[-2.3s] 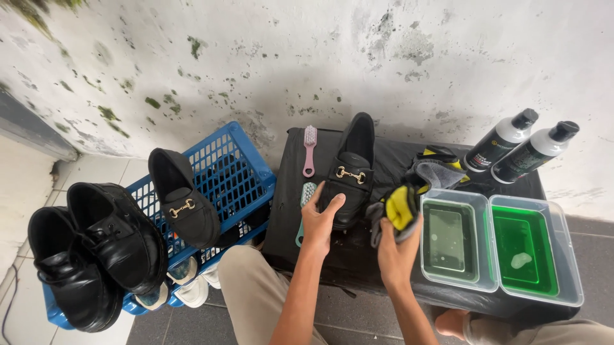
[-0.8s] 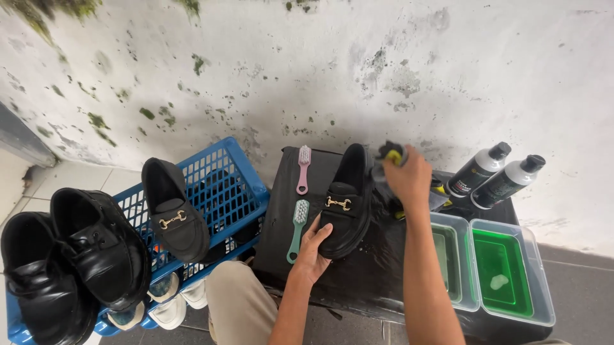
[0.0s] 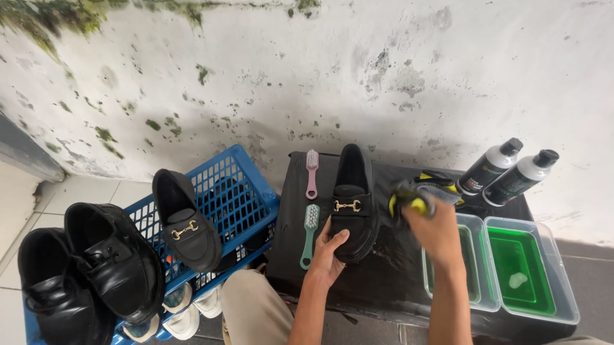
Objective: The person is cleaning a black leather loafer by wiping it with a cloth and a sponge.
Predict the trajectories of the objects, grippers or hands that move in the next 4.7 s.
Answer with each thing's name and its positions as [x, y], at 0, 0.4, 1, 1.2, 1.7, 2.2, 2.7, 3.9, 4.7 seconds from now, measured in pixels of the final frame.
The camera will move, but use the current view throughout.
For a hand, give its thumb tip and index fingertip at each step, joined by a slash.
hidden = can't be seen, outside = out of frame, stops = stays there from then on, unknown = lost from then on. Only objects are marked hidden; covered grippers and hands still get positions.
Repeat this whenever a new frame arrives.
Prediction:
grey and yellow cleaning cloth: [411, 203] [374, 151] [408, 175] [386, 155] [340, 159] [321, 212] [328, 260] [354, 263] [351, 272]
black loafer with gold buckle: [351, 205] [354, 206] [354, 209] [362, 213] [360, 217] [360, 211] stops
left hand: [347, 230]/[342, 209] [351, 235]/[339, 210] [352, 239]/[338, 212] [362, 244]/[345, 212] [364, 246]/[344, 211] [359, 238]/[338, 216] [311, 227]/[343, 220] [327, 226]/[346, 219] [333, 227]/[345, 218]
right hand: [407, 210]/[400, 203] [374, 157]/[379, 166] [406, 178]/[404, 186] [374, 152]/[396, 163] [340, 162]/[352, 155] [317, 217]/[331, 208] [317, 264]/[328, 265] [339, 261]/[345, 267] [360, 293]/[345, 264]

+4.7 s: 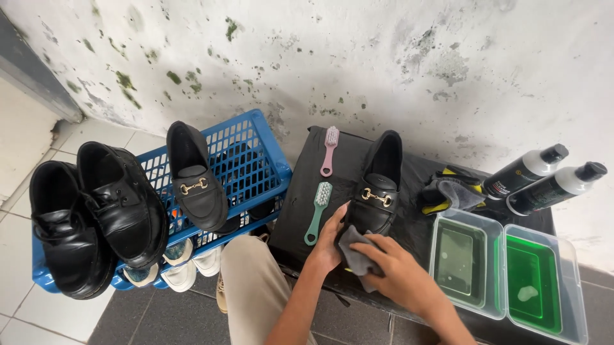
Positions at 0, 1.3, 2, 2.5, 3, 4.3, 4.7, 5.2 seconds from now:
grey and yellow cleaning cloth: [358, 254] [398, 232] [379, 242] [418, 158] [404, 225] [379, 169] [358, 121] [363, 267]
black loafer with gold buckle: [376, 196] [377, 193] [379, 193] [375, 195] [373, 194] [377, 211] [380, 209] [384, 210]
left hand: [347, 206]/[360, 200] [365, 217]/[358, 200] [367, 221]/[353, 188] [369, 226]/[352, 191] [372, 227]/[352, 191] [330, 203]/[357, 204] [322, 202]/[358, 204] [334, 199]/[366, 206]
right hand: [364, 277]/[353, 246] [396, 239]/[400, 218] [378, 257]/[372, 229] [421, 152]/[424, 138] [403, 208]/[402, 212] [358, 200]/[354, 198] [370, 137]/[354, 130] [373, 288]/[356, 281]

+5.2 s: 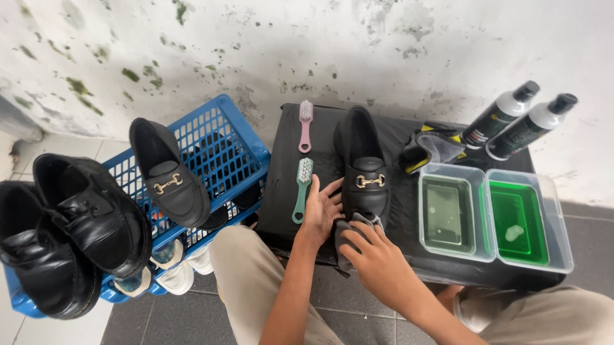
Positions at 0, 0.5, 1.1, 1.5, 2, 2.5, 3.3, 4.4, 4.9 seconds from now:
grey and yellow cleaning cloth: [353, 238] [373, 205] [401, 219] [373, 226] [398, 232] [366, 237] [363, 248] [361, 235] [369, 180]
left hand: [315, 175]/[348, 177] [360, 201]/[347, 178] [362, 197]/[346, 178] [370, 193]/[361, 181] [378, 190]/[368, 179] [374, 190]/[365, 178] [372, 191]/[360, 176] [366, 189]/[348, 174] [331, 170]/[348, 177]
right hand: [365, 257]/[347, 253] [387, 224]/[372, 205] [411, 223]/[408, 203] [370, 242]/[370, 218] [393, 249]/[396, 225] [365, 258]/[369, 225] [367, 271]/[361, 241] [364, 264]/[358, 232] [363, 201]/[361, 175]

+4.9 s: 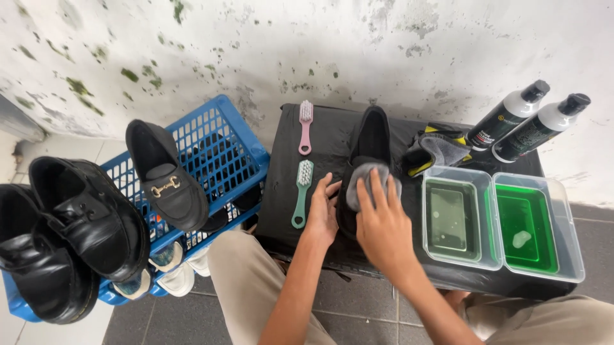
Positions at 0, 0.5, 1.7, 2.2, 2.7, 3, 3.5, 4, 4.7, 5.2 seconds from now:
grey and yellow cleaning cloth: [369, 186] [394, 180] [381, 196] [417, 173] [381, 104] [346, 119] [352, 117] [393, 156] [358, 263] [373, 181]
left hand: [330, 174]/[348, 181] [348, 180]/[346, 178] [364, 194]/[353, 178] [362, 191]/[341, 173] [361, 188]/[343, 176] [359, 189]/[342, 175] [360, 190]/[341, 178] [358, 189]/[343, 173] [361, 190]/[348, 174] [353, 193]/[345, 176]
right hand: [363, 207]/[361, 180] [398, 208]/[389, 175] [376, 223]/[378, 189] [422, 180]/[413, 151] [373, 88]/[385, 109] [326, 105]/[364, 108] [340, 112]/[359, 122] [394, 137]/[397, 163] [357, 289]/[355, 252] [372, 208]/[367, 179]

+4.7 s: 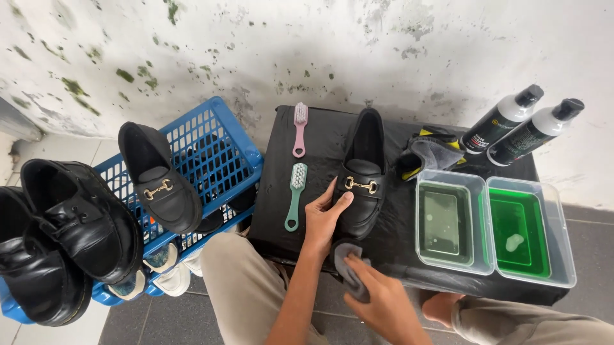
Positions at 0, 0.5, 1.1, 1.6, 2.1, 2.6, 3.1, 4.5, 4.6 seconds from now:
grey and yellow cleaning cloth: [349, 267] [364, 185] [396, 197] [372, 119] [363, 146] [364, 201] [327, 196] [366, 205] [359, 227]
left hand: [351, 195]/[340, 177] [344, 198]/[337, 180] [357, 212]/[339, 180] [360, 219]/[338, 181] [365, 210]/[349, 186] [349, 206]/[353, 194] [320, 189]/[348, 185] [343, 193]/[344, 184] [349, 193]/[345, 184]
right hand: [348, 294]/[346, 257] [363, 212]/[358, 184] [396, 210]/[406, 181] [375, 111]/[365, 99] [341, 178]/[342, 180] [350, 220]/[335, 205] [327, 223]/[327, 184] [355, 233]/[349, 200] [353, 249]/[340, 221]

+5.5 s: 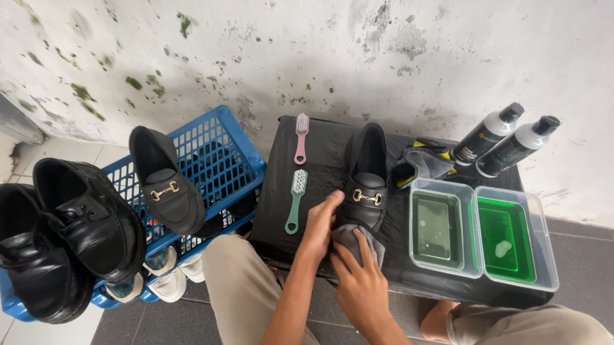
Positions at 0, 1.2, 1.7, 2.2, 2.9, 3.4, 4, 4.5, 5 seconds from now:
grey and yellow cleaning cloth: [357, 245] [375, 181] [390, 142] [382, 179] [381, 142] [375, 188] [376, 187] [340, 251] [387, 125]
black loafer with gold buckle: [366, 194] [363, 172] [361, 172] [357, 170] [357, 171] stops
left hand: [342, 195]/[344, 193] [360, 183]/[345, 166] [356, 181]/[342, 170] [352, 180]/[341, 168] [351, 181]/[340, 170] [351, 183]/[339, 168] [347, 187]/[340, 170] [349, 191]/[341, 173] [357, 197]/[340, 171]
right hand: [349, 271]/[334, 258] [370, 205]/[369, 176] [392, 156]/[389, 132] [377, 194]/[383, 175] [383, 153]/[384, 134] [370, 208]/[376, 181] [382, 212]/[371, 185] [351, 272]/[332, 250] [393, 120]/[392, 104]

